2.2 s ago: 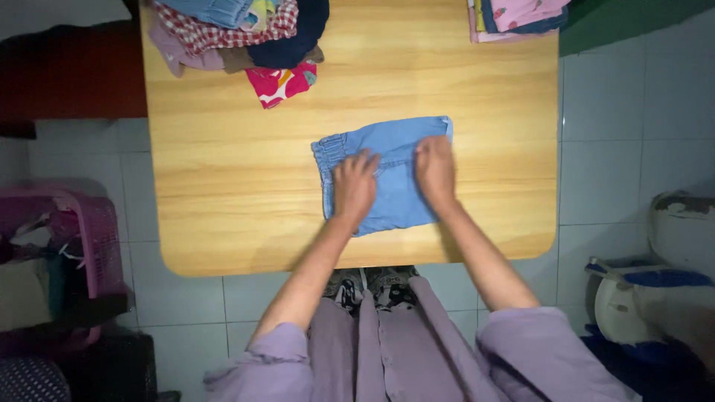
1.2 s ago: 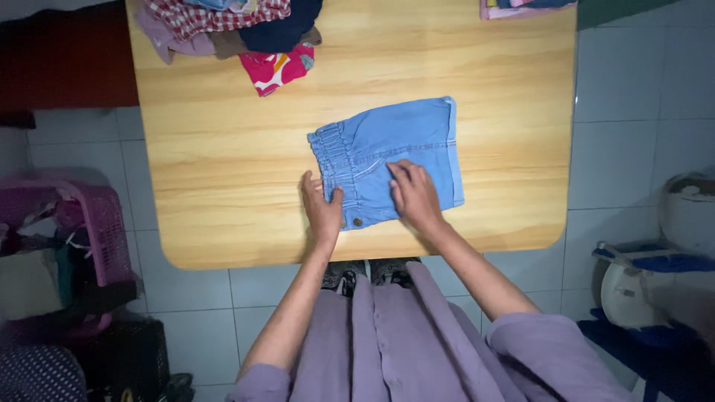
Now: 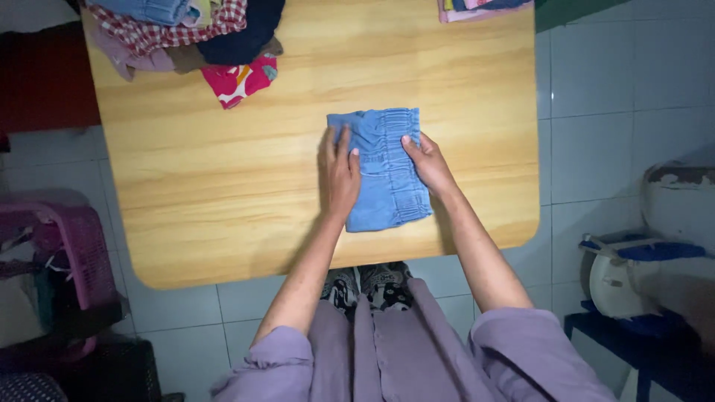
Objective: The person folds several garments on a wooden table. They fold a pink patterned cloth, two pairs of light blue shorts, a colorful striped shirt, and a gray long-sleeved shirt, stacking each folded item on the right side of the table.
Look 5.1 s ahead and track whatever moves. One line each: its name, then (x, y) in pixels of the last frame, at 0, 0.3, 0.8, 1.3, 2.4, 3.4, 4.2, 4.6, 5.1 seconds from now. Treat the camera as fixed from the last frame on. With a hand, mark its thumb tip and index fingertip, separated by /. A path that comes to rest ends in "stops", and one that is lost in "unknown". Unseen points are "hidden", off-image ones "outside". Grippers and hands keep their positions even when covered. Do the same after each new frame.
plain blue denim shorts with buttons: (380, 169) (379, 169) (383, 182) (383, 179) (446, 77) outside outside stops
light blue denim shorts with faded patches: (145, 9) (145, 9) (145, 9) (145, 9) (145, 9) (145, 9) outside outside (384, 160)
left hand: (354, 152)/(344, 127) (341, 151)/(322, 125) (377, 167)/(362, 138) (374, 192)/(360, 162) (432, 79)/(414, 49) outside (205, 22)/outside (300, 63)/(293, 32) (398, 175)/(374, 151)
right hand: (404, 138)/(395, 136) (401, 133)/(408, 129) (397, 153)/(397, 143) (392, 180)/(395, 167) (478, 100)/(463, 87) outside (250, 43)/(250, 22) (358, 30)/(349, 9) (394, 158)/(388, 159)

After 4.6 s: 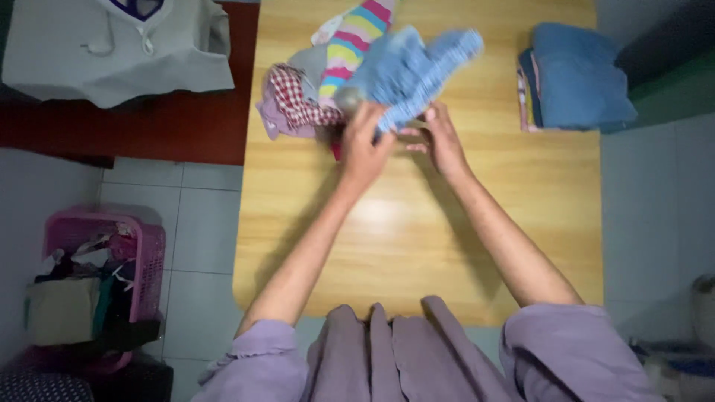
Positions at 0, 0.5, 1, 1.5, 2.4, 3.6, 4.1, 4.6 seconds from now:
light blue denim shorts with faded patches: (411, 73) (426, 212) (472, 174) (436, 193) (455, 200) (423, 204) (419, 203) (416, 199)
left hand: (389, 128)/(390, 107) (442, 228)/(422, 207) (419, 172)/(424, 160) (396, 228)/(387, 225) (424, 240)/(420, 232) (376, 219)/(371, 215) (377, 213)/(370, 207) (394, 216)/(395, 202)
right hand: (430, 112)/(423, 98) (439, 215)/(432, 216) (528, 209)/(549, 179) (439, 252)/(439, 235) (532, 224)/(519, 223) (493, 221)/(493, 223) (474, 229)/(480, 235) (416, 220)/(419, 214)

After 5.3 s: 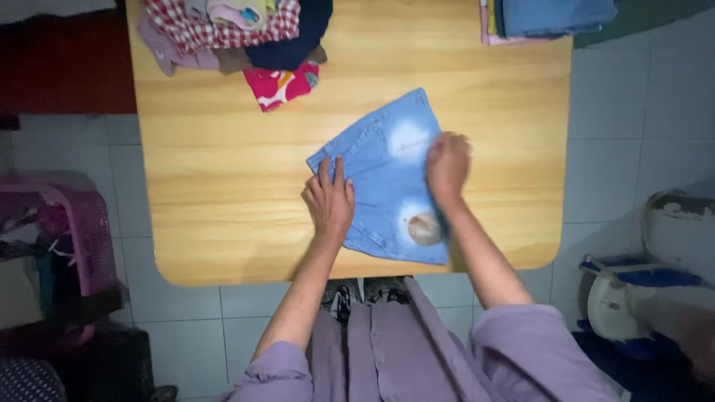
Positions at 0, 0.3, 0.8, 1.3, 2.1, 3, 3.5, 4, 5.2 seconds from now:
light blue denim shorts with faded patches: (385, 179) (384, 182) (387, 178) (383, 175) (378, 179) (397, 184) (405, 189) (386, 165) (389, 157)
left hand: (349, 183)/(338, 159) (350, 172)/(338, 146) (351, 176)/(356, 147) (347, 171)/(344, 144) (345, 211)/(350, 192) (352, 222)/(356, 206) (331, 160)/(322, 144) (341, 187)/(326, 179) (359, 186)/(356, 169)
right hand: (436, 145)/(435, 143) (366, 175)/(363, 167) (361, 180)/(363, 176) (358, 174)/(357, 165) (434, 189)/(435, 184) (465, 210)/(459, 204) (501, 149)/(492, 148) (432, 201)/(444, 211) (448, 180)/(448, 174)

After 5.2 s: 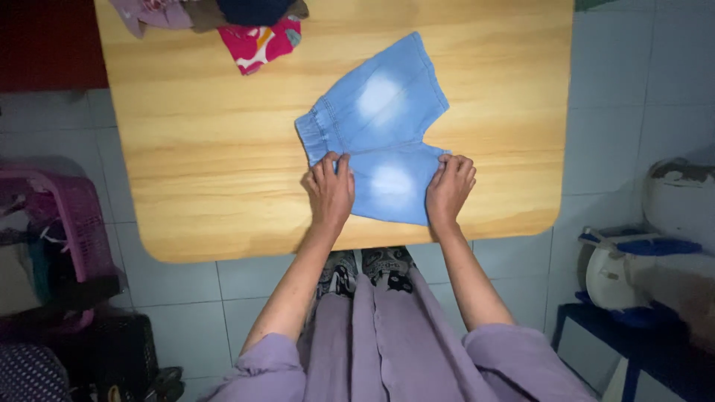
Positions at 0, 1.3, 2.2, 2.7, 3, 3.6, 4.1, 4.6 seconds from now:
light blue denim shorts with faded patches: (380, 141) (386, 142) (380, 154) (383, 118) (382, 154) (378, 169) (368, 166) (375, 165)
left hand: (348, 173)/(345, 155) (348, 150)/(329, 120) (334, 161)/(329, 152) (325, 177)/(324, 160) (324, 182)/(321, 180) (322, 162)/(320, 154) (310, 174)/(299, 161) (360, 156)/(350, 131)
right hand: (442, 165)/(443, 158) (427, 56)/(428, 50) (452, 168)/(457, 174) (463, 162)/(460, 161) (445, 182)/(446, 174) (446, 174)/(458, 155) (431, 187)/(444, 159) (432, 131)/(436, 121)

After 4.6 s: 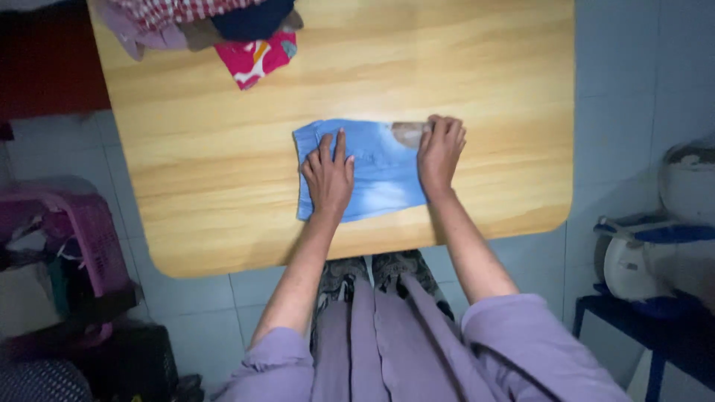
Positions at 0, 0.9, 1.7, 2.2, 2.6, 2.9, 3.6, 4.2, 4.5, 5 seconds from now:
light blue denim shorts with faded patches: (369, 168) (387, 161) (390, 159) (388, 171) (383, 177) (382, 169) (426, 123) outside outside outside
left hand: (353, 160)/(341, 134) (364, 176)/(361, 156) (383, 164)/(374, 161) (363, 167)/(363, 145) (367, 183)/(363, 156) (346, 163)/(332, 155) (430, 102)/(417, 89) outside outside outside
right hand: (425, 131)/(428, 119) (403, 159)/(409, 141) (395, 166)/(388, 156) (421, 158)/(429, 144) (418, 168)/(426, 147) (406, 164)/(422, 138) (455, 121)/(427, 116) outside outside outside

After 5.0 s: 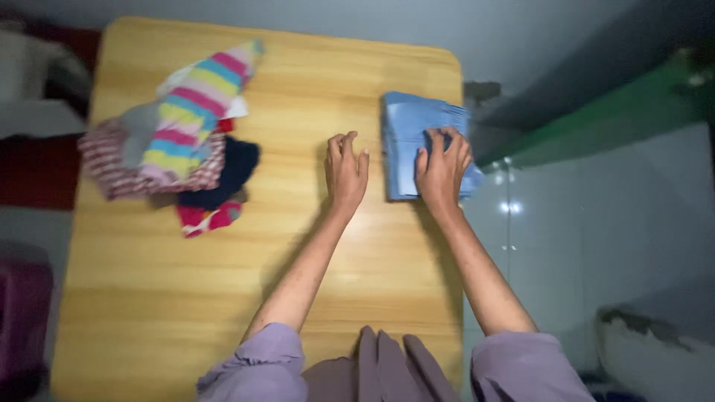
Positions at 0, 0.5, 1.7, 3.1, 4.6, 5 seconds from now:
light blue denim shorts with faded patches: (429, 147) (466, 157) (466, 157) (466, 157) hidden hidden
colorful striped leggings: (197, 114) (229, 110) (323, 250) (296, 243) (309, 257) (314, 256)
left hand: (366, 150)/(355, 131) (242, 190)/(228, 169) (312, 307)/(324, 301) (249, 266)/(238, 267) (262, 287)/(249, 282) (274, 295)/(258, 277)
right hand: (423, 152)/(430, 130) (255, 181)/(258, 159) (367, 317)/(356, 303) (319, 287)/(310, 271) (414, 280)/(411, 275) (402, 290)/(405, 288)

